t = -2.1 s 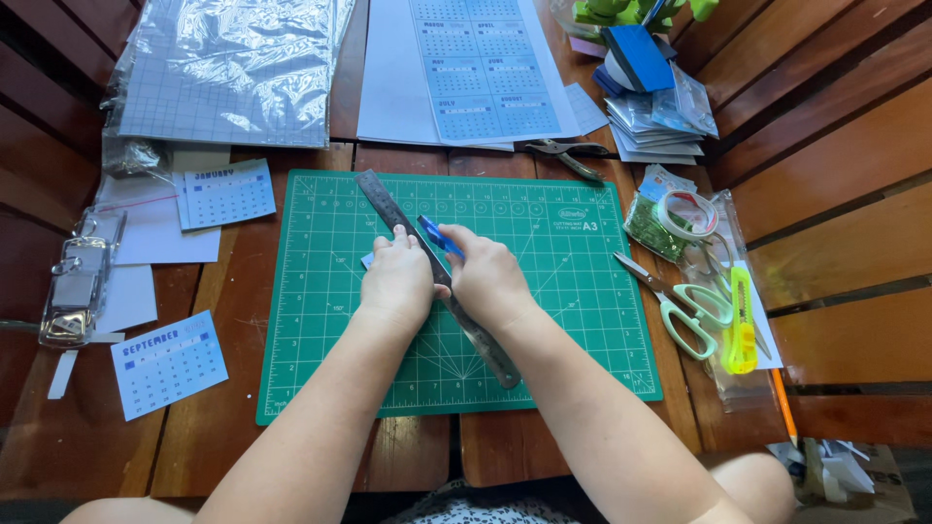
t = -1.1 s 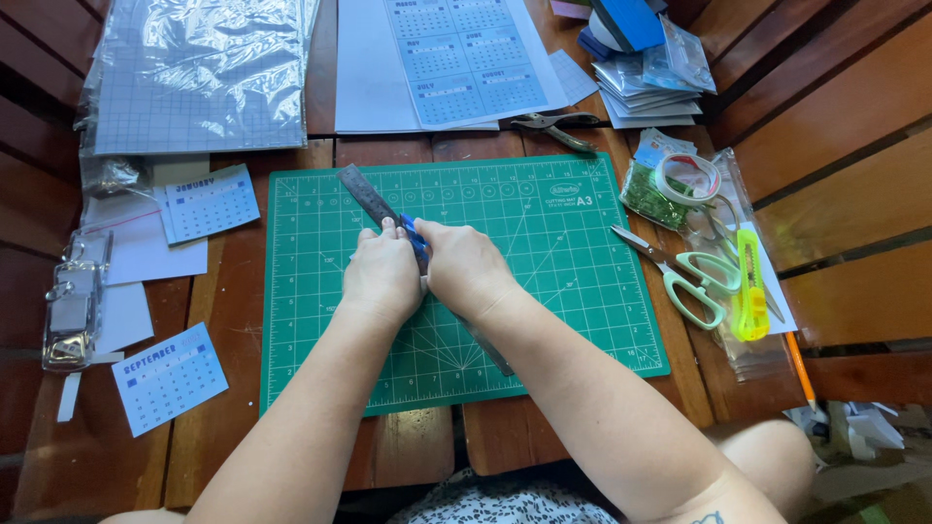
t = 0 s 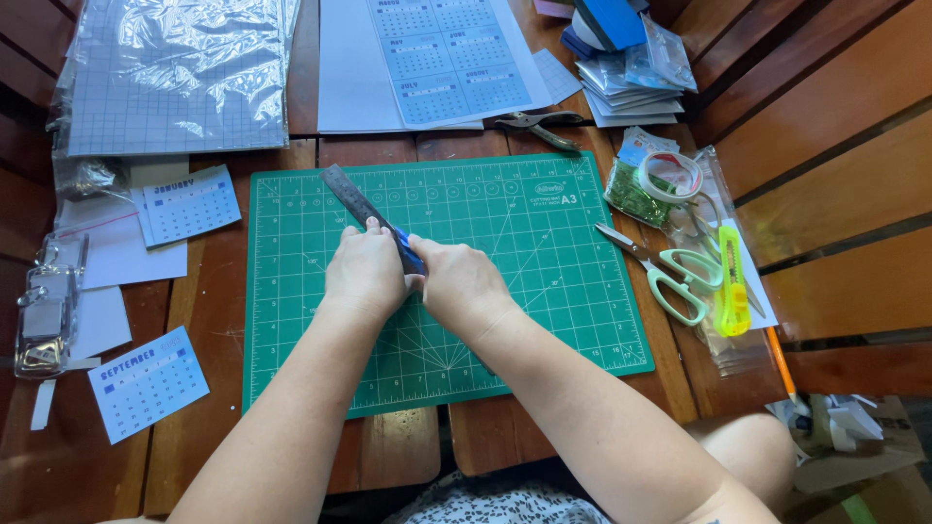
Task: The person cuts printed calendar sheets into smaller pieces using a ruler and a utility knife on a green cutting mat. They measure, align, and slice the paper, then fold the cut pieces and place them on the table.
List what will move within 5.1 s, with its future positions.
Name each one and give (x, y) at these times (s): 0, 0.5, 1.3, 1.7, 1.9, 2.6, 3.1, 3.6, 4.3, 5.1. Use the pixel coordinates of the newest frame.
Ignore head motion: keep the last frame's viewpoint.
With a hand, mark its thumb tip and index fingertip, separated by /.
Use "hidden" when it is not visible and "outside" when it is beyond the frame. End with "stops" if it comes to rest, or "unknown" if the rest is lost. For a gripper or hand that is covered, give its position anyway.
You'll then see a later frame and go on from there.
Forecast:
blue utility knife: (412, 256) (439, 284) (473, 294) (440, 232) (406, 234) (402, 241) (420, 258) (453, 286) (480, 247) (465, 192)
left hand: (398, 268)/(380, 232) (416, 279)/(380, 232) (422, 281)/(381, 233) (419, 280)/(380, 232) (410, 276)/(379, 231) (395, 258)/(380, 232) (406, 276)/(380, 231) (420, 280)/(382, 232) stops
right hand: (416, 273)/(410, 240) (453, 290)/(430, 258) (488, 308)/(461, 286) (457, 249)/(434, 219) (423, 245)/(401, 214) (420, 243)/(392, 225) (422, 274)/(411, 246) (474, 302)/(442, 275) (495, 266)/(469, 234) (451, 206)/(466, 195)

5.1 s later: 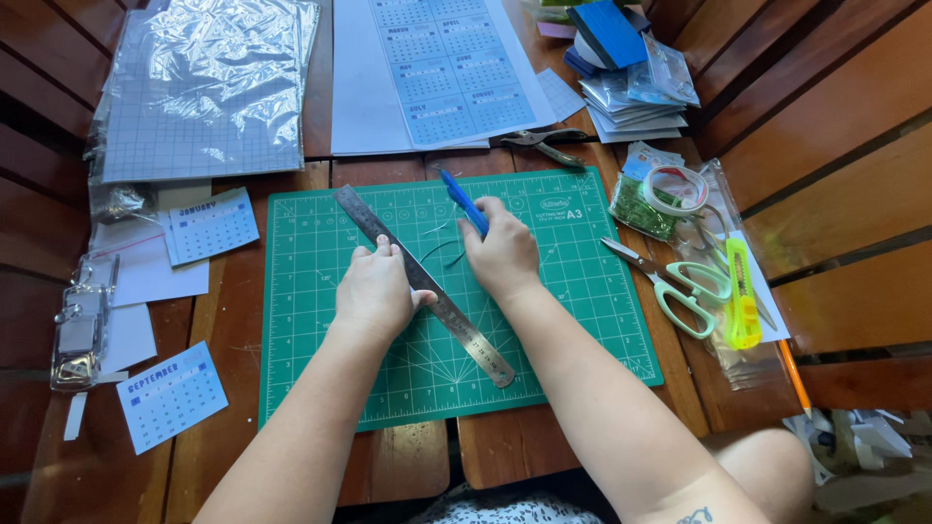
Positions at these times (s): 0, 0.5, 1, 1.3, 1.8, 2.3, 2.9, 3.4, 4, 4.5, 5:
blue utility knife: (472, 210) (420, 254) (416, 251) (413, 255) (413, 258) (432, 275) (464, 306) (485, 279) (458, 272) (446, 236) (434, 264)
right hand: (458, 224)/(473, 213) (434, 266)/(414, 242) (434, 258)/(415, 239) (431, 260)/(411, 242) (427, 263)/(404, 241) (443, 286)/(422, 259) (486, 324)/(459, 298) (502, 296)/(476, 268) (476, 286)/(446, 260) (458, 252)/(435, 218) (447, 281)/(422, 252)

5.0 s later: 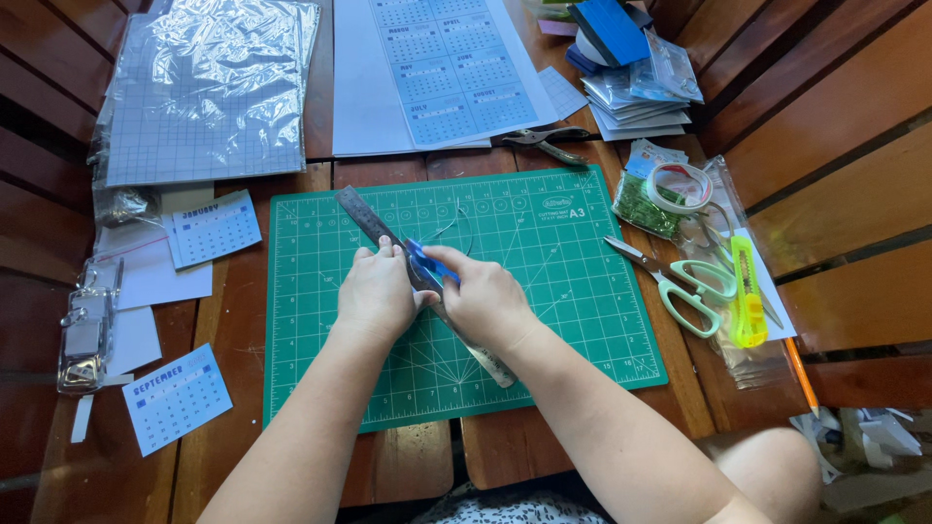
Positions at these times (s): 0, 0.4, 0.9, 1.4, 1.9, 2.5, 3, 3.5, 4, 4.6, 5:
blue utility knife: (435, 265) (498, 254) (437, 248) (414, 254) (414, 258) (432, 273) (463, 302) (481, 253) (440, 227) (442, 215) (419, 251)
bunch of thin paper trimmings: (454, 233) (457, 237) (451, 232) (451, 232) (451, 232) (451, 232) (451, 232) (451, 232) (456, 227) (497, 225) (497, 225)
right hand: (449, 281)/(424, 253) (514, 271)/(486, 240) (453, 265)/(429, 237) (431, 263)/(412, 246) (428, 261)/(407, 239) (441, 290)/(423, 263) (487, 319)/(456, 293) (502, 287)/(463, 264) (430, 262)/(441, 265) (453, 233)/(443, 208) (432, 265)/(418, 246)

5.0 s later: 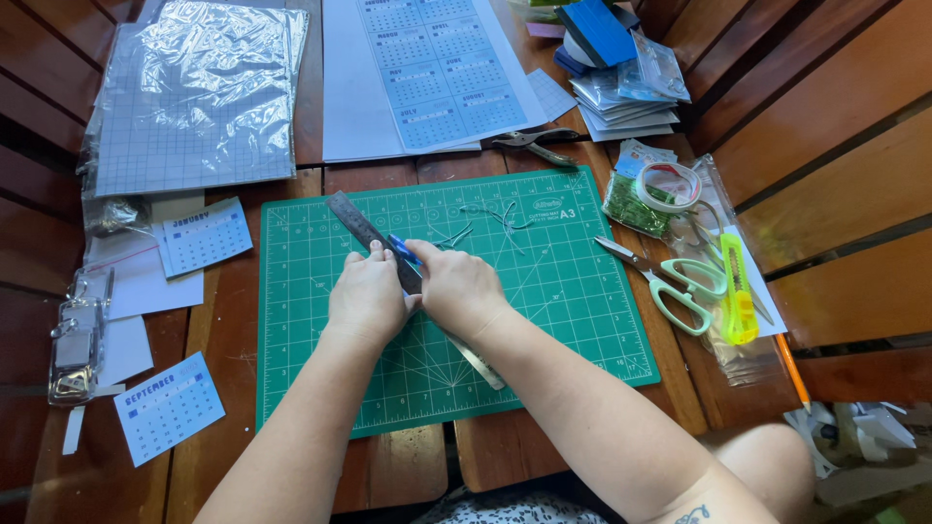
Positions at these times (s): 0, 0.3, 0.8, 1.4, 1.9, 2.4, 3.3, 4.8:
blue utility knife: (409, 255) (403, 258) (409, 262) (425, 282) (447, 303) (469, 318) (540, 248) (409, 257)
right hand: (423, 268)/(408, 249) (420, 264)/(396, 246) (422, 266)/(399, 245) (439, 284)/(413, 268) (471, 312)/(439, 291) (492, 329)/(463, 307) (557, 256)/(530, 230) (430, 269)/(411, 248)

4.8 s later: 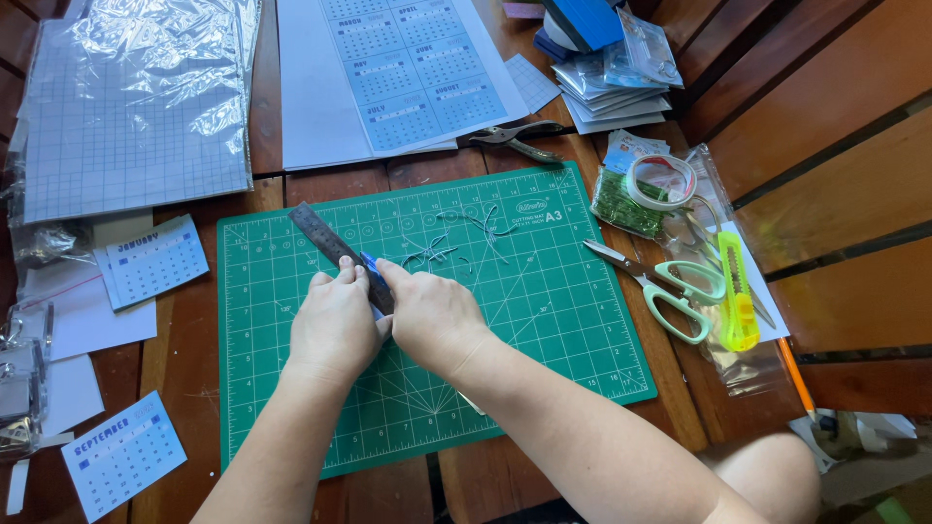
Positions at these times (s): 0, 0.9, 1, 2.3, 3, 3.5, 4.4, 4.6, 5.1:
blue utility knife: (379, 277) (383, 284) (390, 291) (509, 280) stops
metal ruler: (383, 304) (391, 303) (390, 303) (395, 306) (380, 287) (532, 212) (538, 241) (533, 254) (533, 254)
small January calendar card stack: hidden hidden hidden (378, 325) (366, 316) (365, 312) (364, 315) (363, 315) (370, 348)
left hand: (392, 324)/(358, 272) (394, 322)/(357, 271) (399, 322)/(357, 270) (385, 322)/(357, 272) (387, 319)/(327, 271) (386, 318)/(327, 271) (387, 323)/(347, 290) (386, 326)/(352, 294) (395, 346)/(378, 319)
right hand: (401, 290)/(381, 266) (392, 311)/(387, 279) (397, 311)/(390, 282) (486, 306)/(485, 278) (435, 343)/(435, 331) (570, 303)/(571, 270) (565, 302)/(571, 265) (525, 294)/(532, 260) (404, 336)/(399, 295)

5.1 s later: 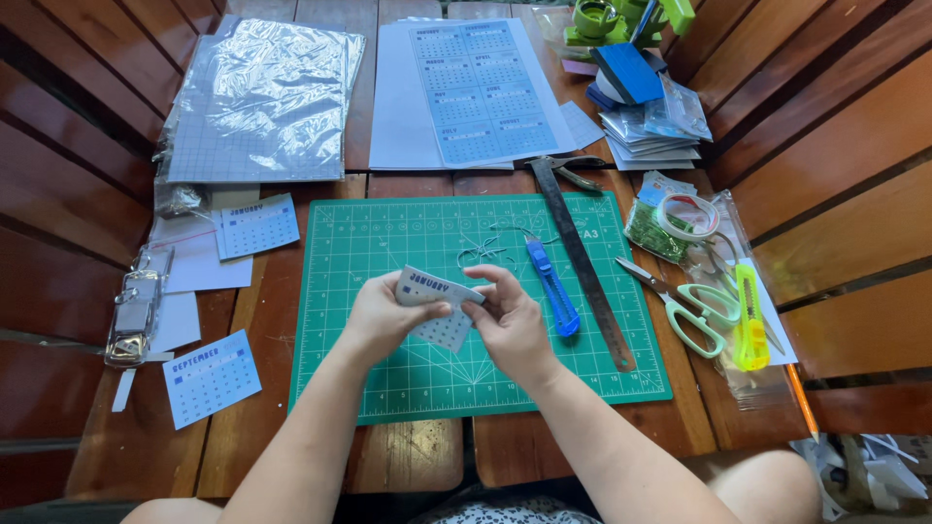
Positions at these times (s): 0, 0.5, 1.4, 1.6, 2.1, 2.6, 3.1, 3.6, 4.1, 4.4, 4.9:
blue utility knife: (552, 285) (552, 285) (552, 285) (552, 285) (552, 285) (552, 285) (529, 272) (413, 263) (382, 276) stops
small January calendar card stack: (438, 307) (433, 341) (352, 322) (316, 245) (251, 227) stops
left hand: (453, 315)/(440, 293) (425, 319)/(435, 301) (304, 314)/(301, 312) (260, 300)/(257, 301) (292, 309)/(286, 319) (302, 311)/(296, 315) (359, 320)/(353, 310) (370, 317)/(366, 310) stops
right hand: (463, 306)/(465, 270) (460, 320)/(454, 296) (380, 281)/(366, 266) (348, 221)/(337, 203) (284, 197)/(270, 194) (300, 213)/(289, 200) (528, 299)/(541, 273) (417, 290)/(415, 276) (468, 226)/(507, 207) (448, 253)/(485, 219) (522, 241)/(504, 241)

